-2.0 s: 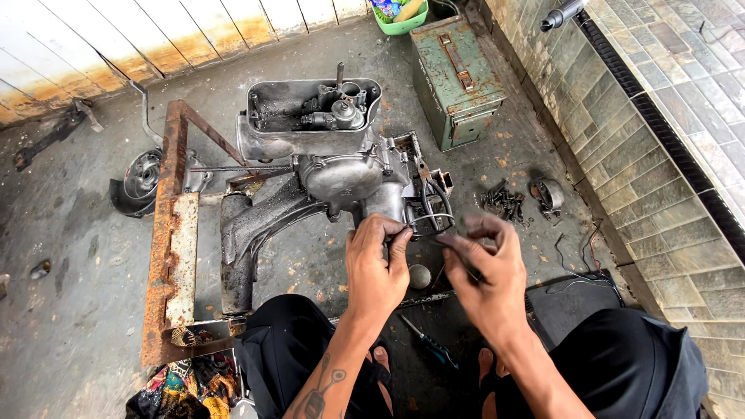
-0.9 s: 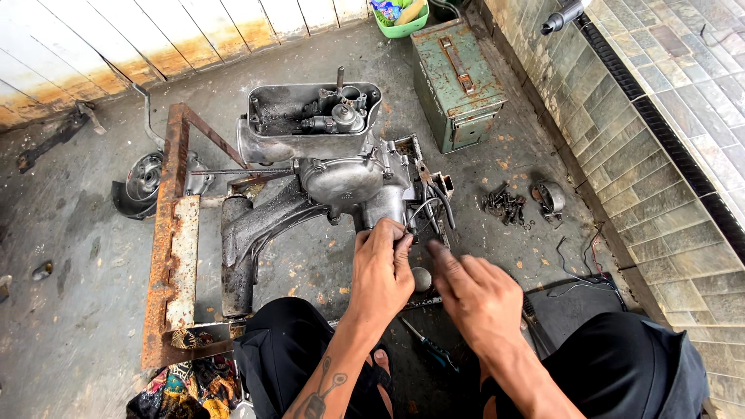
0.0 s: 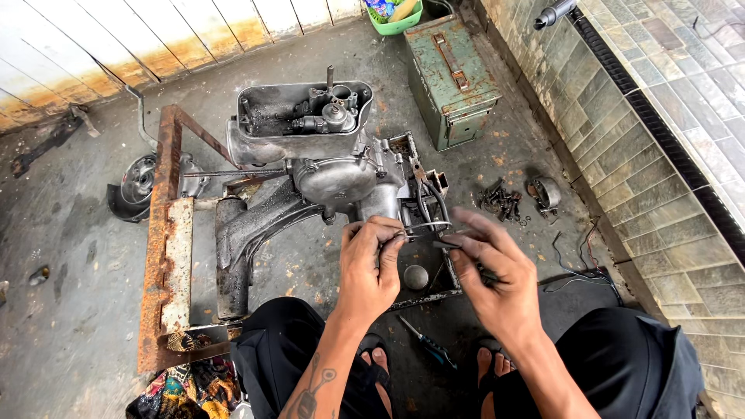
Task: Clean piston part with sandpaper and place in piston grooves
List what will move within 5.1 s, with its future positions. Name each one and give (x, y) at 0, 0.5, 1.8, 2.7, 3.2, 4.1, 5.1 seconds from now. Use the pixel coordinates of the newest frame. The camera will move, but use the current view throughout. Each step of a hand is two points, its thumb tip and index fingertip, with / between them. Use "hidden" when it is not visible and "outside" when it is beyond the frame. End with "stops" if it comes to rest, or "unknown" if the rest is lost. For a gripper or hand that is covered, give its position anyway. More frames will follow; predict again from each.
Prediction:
thin metal piston ring: (427, 229) (443, 239) (431, 231) (414, 227) (406, 219) (422, 232) (423, 218)
left hand: (396, 236)/(395, 243) (423, 247)/(422, 242) (406, 237)/(405, 239) (401, 237)/(397, 243) (383, 233)/(381, 240) (406, 238)/(407, 243) (419, 241)/(422, 247)
right hand: (454, 253)/(445, 238) (457, 253)/(446, 237) (456, 248)/(447, 234) (429, 272)/(430, 245) (439, 260)/(438, 240) (431, 269)/(426, 240) (445, 249)/(444, 238)

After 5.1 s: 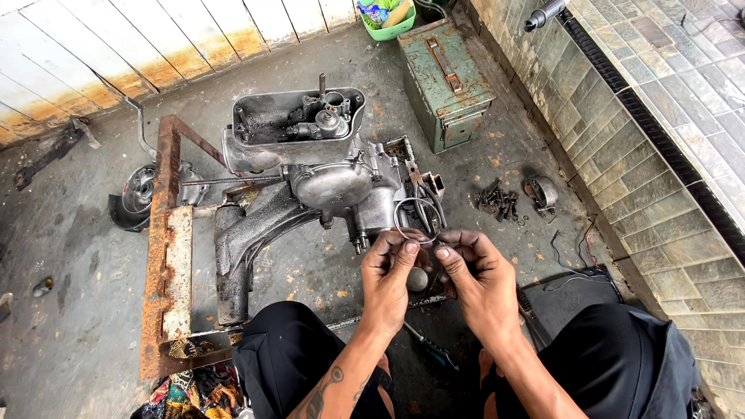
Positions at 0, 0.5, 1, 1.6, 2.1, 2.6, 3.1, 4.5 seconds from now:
thin metal piston ring: (418, 220) (427, 229) (429, 254) (443, 266) (429, 244) (432, 246) (429, 250) (440, 274)
small dark sandpaper piece: (440, 242) (447, 242) (455, 249) (468, 252) (478, 254) (451, 249) hidden hidden
left hand: (414, 243)/(418, 249) (429, 256)/(436, 254) (392, 234)/(440, 240) (443, 289)/(447, 233) (443, 265)/(425, 211) (435, 267)/(424, 215) (429, 270)/(425, 219) (442, 291)/(446, 257)
right hand: (440, 250)/(440, 239) (451, 244)/(445, 244) (452, 257)/(447, 250) (463, 255)/(457, 250) (481, 258)/(458, 260) (448, 257)/(439, 234) (431, 281)/(439, 235) (447, 297)/(449, 242)

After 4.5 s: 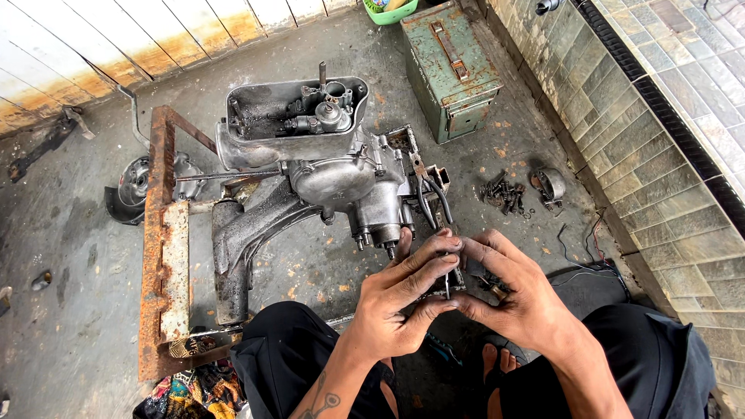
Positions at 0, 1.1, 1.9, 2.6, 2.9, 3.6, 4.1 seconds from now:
thin metal piston ring: (447, 277) (448, 249) (430, 255) (452, 254) (447, 255) (439, 261) (436, 261)
small dark sandpaper piece: hidden (459, 243) (460, 245) (472, 235) (453, 250) (447, 256) (443, 258)
left hand: (450, 296)/(454, 261) (453, 278)/(448, 221) (399, 234)/(448, 216) (460, 283)/(447, 220) (454, 284)/(454, 229) (441, 281)/(456, 246) (439, 276)/(457, 249)
right hand: (453, 300)/(456, 242) (465, 257)/(464, 228) (467, 247)/(454, 258) (481, 249)/(482, 231) (458, 260)/(460, 233) (452, 260)/(452, 231) (444, 258)/(447, 228)

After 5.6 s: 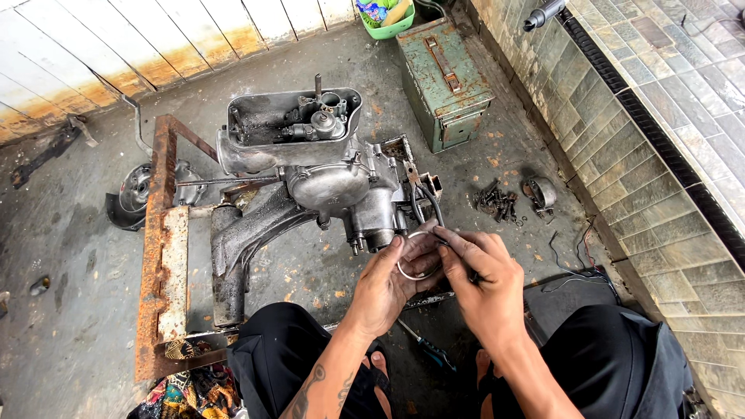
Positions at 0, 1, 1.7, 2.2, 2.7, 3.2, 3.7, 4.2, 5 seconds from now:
thin metal piston ring: (420, 255) (414, 237) (427, 248) (431, 249) (430, 248) (425, 249) (423, 247) (432, 252) (426, 245)
small dark sandpaper piece: (441, 241) hidden (443, 249) (441, 249) (414, 244) (426, 241) (437, 238) (449, 235) hidden
left hand: (399, 241)/(432, 223) (406, 248)/(432, 234) (413, 249)/(426, 223) (415, 253)/(423, 234) (416, 253)/(420, 240) (414, 257)/(425, 244) (405, 250)/(416, 237) (416, 251)/(426, 236) (413, 255)/(420, 239)
right hand: (444, 251)/(439, 229) (433, 249)/(430, 222) (449, 249)/(436, 253) (446, 247)/(437, 252) (424, 260)/(407, 241) (417, 266)/(416, 239) (428, 249)/(413, 228) (453, 242)/(445, 225) (428, 253)/(412, 232)

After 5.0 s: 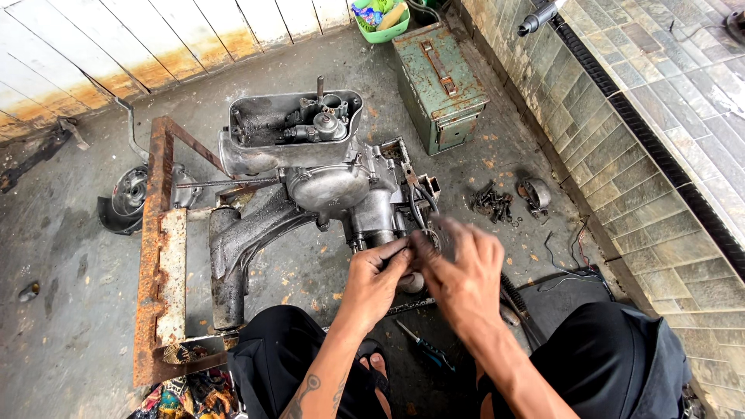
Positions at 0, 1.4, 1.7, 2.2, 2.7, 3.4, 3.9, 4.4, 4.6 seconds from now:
small dark sandpaper piece: hidden hidden hidden (431, 235) (450, 243) (421, 242) (431, 237) (441, 233) (445, 231)
left hand: (414, 255)/(420, 239) (416, 256)/(424, 242) (414, 252)/(426, 240) (408, 246)/(418, 232) (409, 243)/(421, 231) (419, 259)/(425, 242) (418, 262)/(430, 250) (418, 260)/(430, 244) (418, 250)/(429, 231)
right hand: (429, 252)/(413, 231) (430, 252)/(417, 234) (433, 249)/(422, 233) (442, 245)/(430, 229) (457, 247)/(447, 248) (428, 260)/(415, 239) (431, 259)/(415, 239) (434, 256)/(415, 240) (455, 239)/(441, 221)

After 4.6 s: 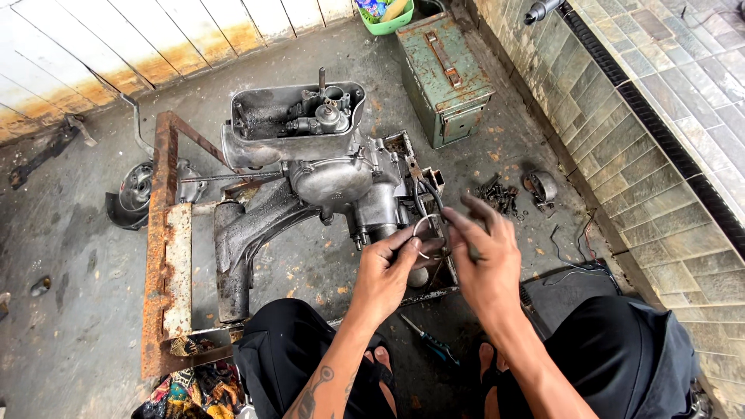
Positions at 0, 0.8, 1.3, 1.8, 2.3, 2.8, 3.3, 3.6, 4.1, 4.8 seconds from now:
small dark sandpaper piece: (446, 223) (442, 223) (440, 222) (451, 227) (444, 226) (437, 224) (463, 225) (466, 225) (459, 223) (450, 221)
right hand: (456, 232)/(442, 213) (437, 242)/(423, 223) (447, 232)/(436, 213) (459, 232)/(447, 226) (440, 241)/(426, 223) (450, 235)/(437, 216) (469, 231)/(457, 222) (469, 231)/(456, 231) (434, 249)/(418, 230) (455, 231)/(445, 213)

